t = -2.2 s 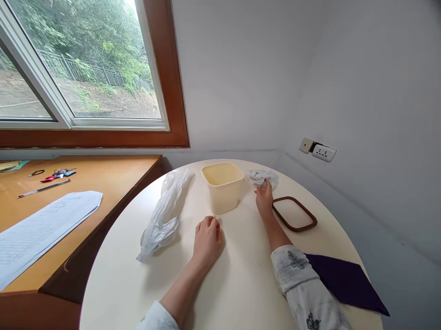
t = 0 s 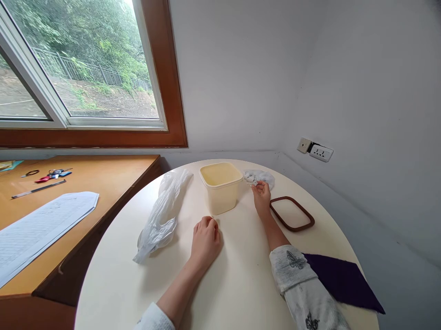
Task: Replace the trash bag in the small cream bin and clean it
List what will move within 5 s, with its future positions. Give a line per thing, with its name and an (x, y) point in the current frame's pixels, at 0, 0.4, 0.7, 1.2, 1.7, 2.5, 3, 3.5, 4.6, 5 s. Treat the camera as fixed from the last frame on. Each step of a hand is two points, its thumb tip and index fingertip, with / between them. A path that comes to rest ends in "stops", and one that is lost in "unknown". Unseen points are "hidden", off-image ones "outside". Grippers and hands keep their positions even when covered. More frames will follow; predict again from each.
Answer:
white plastic trash bag with crumpled paper: (260, 179) (260, 179) (260, 179) (260, 179) (259, 178) (252, 187) (241, 207) (236, 226) stops
left hand: (214, 231)/(219, 232) (214, 230)/(219, 232) (214, 230)/(219, 233) (213, 230)/(219, 233) (214, 229)/(218, 231) (215, 228)/(215, 212) (214, 229)/(212, 210) (221, 223)/(229, 226) (221, 236)/(224, 229) (221, 232)/(226, 224)
right hand: (253, 185)/(257, 182) (253, 185)/(260, 180) (252, 185)/(256, 177) (251, 184)/(259, 175) (246, 182)/(253, 171) (240, 192)/(243, 186) (228, 218)/(230, 212) (229, 247)/(225, 240) (226, 242)/(225, 226) (228, 239)/(233, 232)

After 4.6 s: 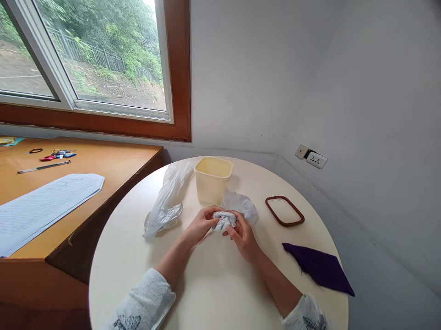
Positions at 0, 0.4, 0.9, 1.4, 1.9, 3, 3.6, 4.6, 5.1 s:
white plastic trash bag with crumpled paper: (236, 212) (237, 210) (239, 211) (238, 211) (235, 213) (228, 223) (221, 203) (224, 208) (224, 214)
left hand: (224, 220)/(226, 215) (224, 216)/(228, 211) (232, 227)/(228, 218) (225, 222)/(223, 222) (215, 224)/(211, 222) (213, 204)/(209, 215) (206, 201)/(210, 200) (217, 206)/(223, 207) (213, 206)/(218, 203)
right hand: (228, 226)/(226, 213) (228, 224)/(233, 219) (232, 224)/(238, 230) (230, 224)/(235, 230) (225, 237)/(226, 239) (236, 230)/(226, 238) (249, 210)/(235, 208) (246, 214)/(241, 205) (243, 220)/(237, 221)

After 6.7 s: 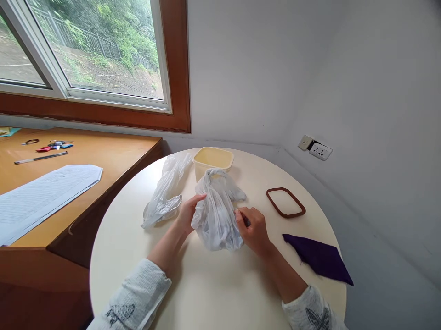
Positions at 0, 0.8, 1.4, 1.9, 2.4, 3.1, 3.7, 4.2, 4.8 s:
white plastic trash bag with crumpled paper: (218, 211) (221, 225) (226, 216) (228, 218) (228, 217) (237, 189) (215, 127) (207, 142) (219, 161)
small cream bin: (212, 161) (212, 161) (212, 161) (212, 161) (212, 161) (212, 161) (212, 161) (212, 161) (221, 193)
right hand: (238, 213)/(236, 222) (231, 215)/(234, 221) (242, 207)/(247, 217) (244, 206)/(247, 215) (242, 207)/(245, 217) (258, 192)/(255, 199) (228, 118)/(227, 125) (230, 145)/(226, 144) (237, 171)/(231, 173)

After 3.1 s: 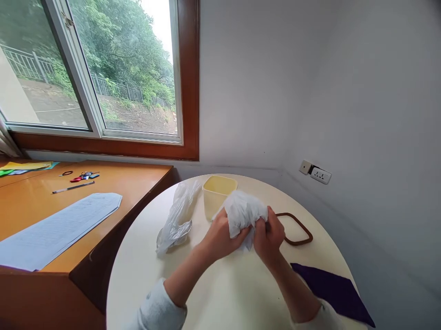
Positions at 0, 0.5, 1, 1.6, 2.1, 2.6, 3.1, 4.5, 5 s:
white plastic trash bag with crumpled paper: (243, 214) (223, 162) (216, 173) (227, 189) (230, 195) (229, 194) (226, 191) (234, 187) (228, 194)
small cream bin: (217, 195) (217, 195) (217, 195) (229, 218) (227, 215) stops
left hand: (245, 225)/(247, 226) (228, 164)/(228, 161) (217, 181)/(203, 169) (231, 204)/(226, 198) (230, 192)/(226, 177) (227, 186)/(230, 182) (213, 179)/(201, 162) (238, 196)/(242, 190) (212, 180)/(205, 168)
right hand: (260, 217)/(258, 224) (233, 156)/(232, 161) (235, 174)/(232, 173) (242, 197)/(237, 200) (238, 189)/(230, 193) (236, 190)/(232, 189) (239, 190)/(239, 184) (248, 178)/(245, 177) (266, 175)/(261, 178)

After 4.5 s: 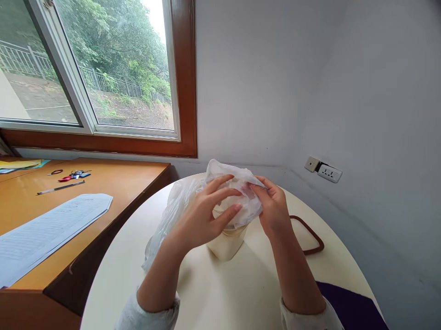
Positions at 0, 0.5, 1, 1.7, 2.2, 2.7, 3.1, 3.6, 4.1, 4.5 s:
white plastic trash bag with crumpled paper: (234, 193) (225, 201) (233, 193) (235, 190) (232, 197) (224, 192) (216, 191) (211, 195) (217, 215) (218, 215)
left hand: (239, 207)/(244, 197) (206, 183)/(198, 168) (194, 178)/(163, 156) (176, 180)/(178, 173) (187, 183)/(187, 184) (173, 175)/(180, 162) (179, 181)/(181, 164) (171, 171)/(175, 168) unknown
right hand: (251, 182)/(247, 179) (274, 178)/(268, 182) (308, 173)/(287, 170) (301, 178)/(301, 176) (295, 177)/(298, 167) (276, 186)/(284, 167) (244, 198)/(233, 185) (249, 213)/(254, 226) (251, 241)/(244, 253) (250, 218)/(237, 216)

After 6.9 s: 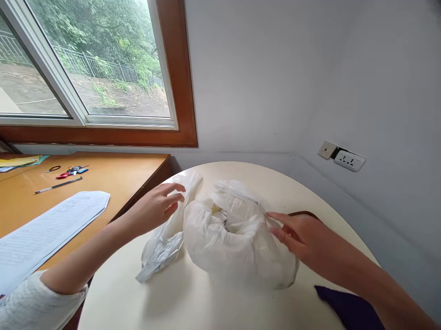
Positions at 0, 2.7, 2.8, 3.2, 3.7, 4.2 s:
white plastic trash bag with crumpled paper: (238, 237) (248, 245) (249, 246) (256, 250) (253, 251) (256, 254)
left hand: (178, 203)/(185, 207) (229, 273)/(231, 239) (224, 273)/(223, 227) (225, 250)/(236, 225) (245, 258)/(232, 254) (249, 264)/(234, 263)

